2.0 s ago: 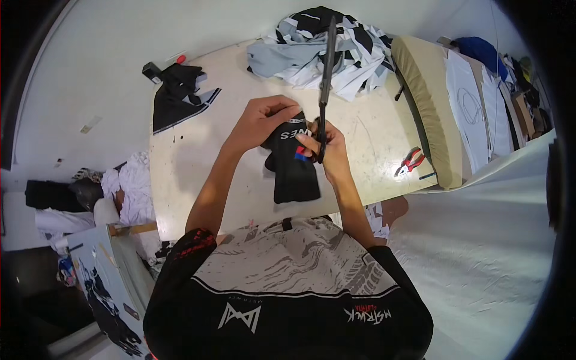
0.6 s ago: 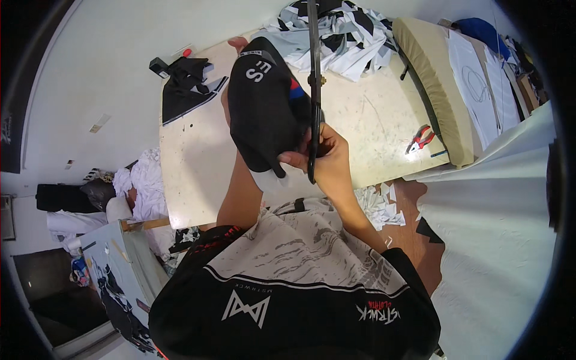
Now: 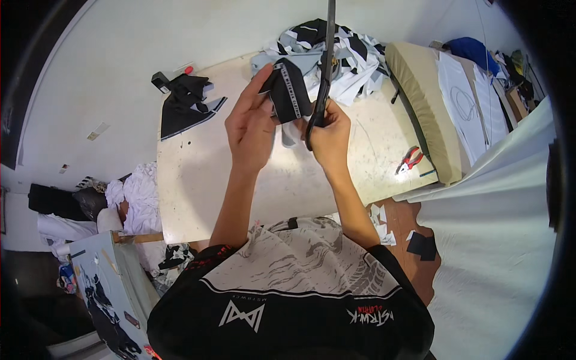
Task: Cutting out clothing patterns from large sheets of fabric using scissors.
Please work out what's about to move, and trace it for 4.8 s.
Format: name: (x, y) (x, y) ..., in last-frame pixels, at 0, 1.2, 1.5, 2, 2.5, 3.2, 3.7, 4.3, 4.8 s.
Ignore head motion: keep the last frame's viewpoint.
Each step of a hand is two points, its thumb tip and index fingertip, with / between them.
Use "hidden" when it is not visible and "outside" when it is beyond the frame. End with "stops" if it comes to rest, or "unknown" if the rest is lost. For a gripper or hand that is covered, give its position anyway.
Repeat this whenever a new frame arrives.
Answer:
large black tailor's scissors: (326, 76) (353, 57) (359, 130) (355, 216) (348, 221) (347, 205) (349, 209) (347, 211) (342, 206)
black PHILIPPINES sleeve fabric panel: (288, 92) (265, 118) (255, 153) (254, 165) (270, 174) (268, 175) hidden hidden (271, 183)
left hand: (267, 102)/(265, 66) (210, 143)/(209, 137) (258, 185)/(253, 176) (300, 173)/(290, 152) (260, 176)/(247, 160) (259, 178)/(247, 162) unknown
right hand: (291, 119)/(305, 111) (347, 89)/(351, 89) (359, 158)/(363, 161) (353, 240)/(358, 249) (355, 246)/(359, 253) (355, 225)/(363, 235) (355, 229)/(363, 235) (353, 232)/(360, 237) (344, 227)/(353, 239)

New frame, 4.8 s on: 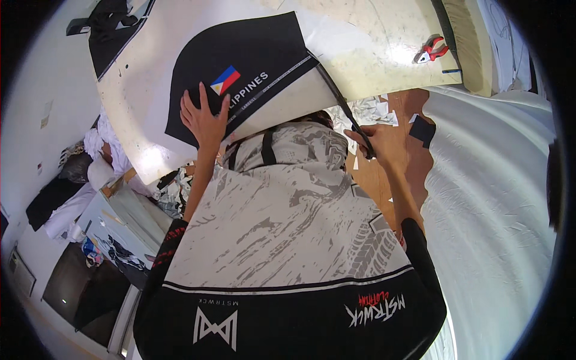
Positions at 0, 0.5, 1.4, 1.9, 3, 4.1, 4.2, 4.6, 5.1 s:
large black tailor's scissors: (342, 102) (329, 90) (332, 90) (328, 78) (330, 54) (353, 106) (352, 103) stops
black PHILIPPINES sleeve fabric panel: (238, 79) (243, 79) (246, 80) (248, 80) (251, 77) (227, 60) (228, 59) (230, 60) (235, 61)
left hand: (228, 99)/(203, 84) (242, 107)/(212, 91) unknown
right hand: (346, 131)/(358, 145) (330, 115)/(339, 132) (330, 116)/(341, 132) (328, 100)/(339, 121) (331, 75)/(344, 93) (364, 134)/(373, 146) (363, 131)/(373, 142) (356, 132)/(365, 141) (362, 129)/(374, 142)

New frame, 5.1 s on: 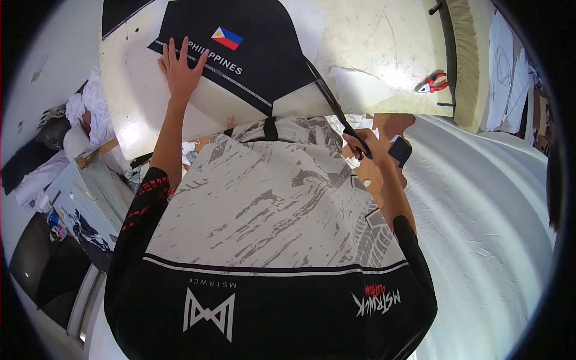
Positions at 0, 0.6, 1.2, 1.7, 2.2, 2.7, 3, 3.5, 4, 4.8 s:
large black tailor's scissors: (336, 108) (337, 115) (336, 109) (339, 106) (336, 100) (335, 97) (336, 85) (338, 75) (347, 71) (340, 50)
black PHILIPPINES sleeve fabric panel: (234, 47) hidden hidden (255, 48) (255, 46) (256, 48) (256, 48) (258, 48) (259, 51) hidden
right hand: (343, 135)/(353, 149) (338, 145)/(346, 156) (333, 139)/(340, 152) (336, 132)/(344, 146) (332, 125)/(339, 143) (331, 121)/(337, 141) (333, 111)/(337, 126) (338, 101)/(344, 119) (348, 95)/(357, 113) (347, 74)/(365, 91)

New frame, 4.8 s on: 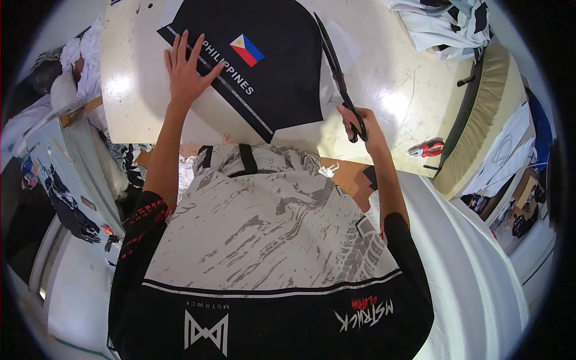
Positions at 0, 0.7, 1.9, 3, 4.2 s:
large black tailor's scissors: (339, 79) (334, 63) (327, 37) (312, 13) (283, 1)
right hand: (338, 106)/(349, 124) (340, 91)/(355, 106) (344, 66)/(363, 76) (338, 33)/(360, 39) (306, 19)/(335, 24)

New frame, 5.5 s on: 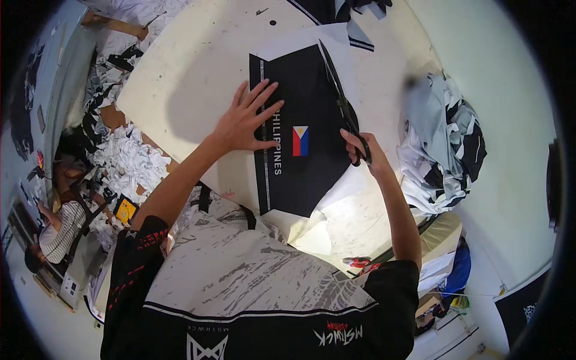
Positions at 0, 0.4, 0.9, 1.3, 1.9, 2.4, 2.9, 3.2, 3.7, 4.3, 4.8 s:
large black tailor's scissors: (342, 103) (341, 91) (342, 68) (364, 96) (365, 230) (279, 225) (259, 213) (255, 212) stops
black PHILIPPINES sleeve fabric panel: (301, 135) (302, 133) (300, 128) (298, 124) (292, 109) (330, 145) (329, 147) (324, 151) (318, 154) (316, 155) (315, 157)
right hand: (344, 132)/(355, 148) (347, 117)/(357, 135) (345, 99)/(360, 117) (353, 129)/(362, 132) (338, 232)/(339, 232) (259, 247)/(260, 250) (243, 236)/(244, 239) (240, 232)/(240, 236) stops

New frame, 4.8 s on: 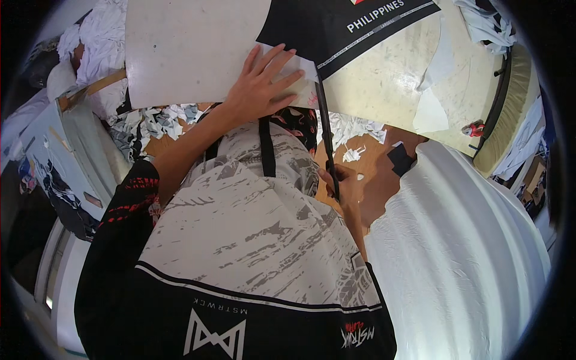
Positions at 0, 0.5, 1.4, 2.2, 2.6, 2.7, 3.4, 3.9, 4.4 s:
large black tailor's scissors: (326, 133) (327, 134) (336, 131) (343, 86) (339, 82) (338, 83) (320, 79) (299, 70) (291, 68)
black PHILIPPINES sleeve fabric panel: (346, 20) (344, 19) (349, 16) outside outside outside outside outside outside
left hand: (294, 97)/(301, 75) (293, 97)/(301, 75) (292, 94)/(298, 73) (268, 95)/(261, 70) (262, 97)/(254, 74) stops
right hand: (318, 170)/(323, 177) (321, 169)/(325, 175) (336, 169)/(340, 176) (372, 117)/(380, 120) (365, 115)/(379, 117) (367, 116)/(380, 118) (347, 114)/(362, 116) (323, 105)/(343, 107) (316, 102)/(335, 105)

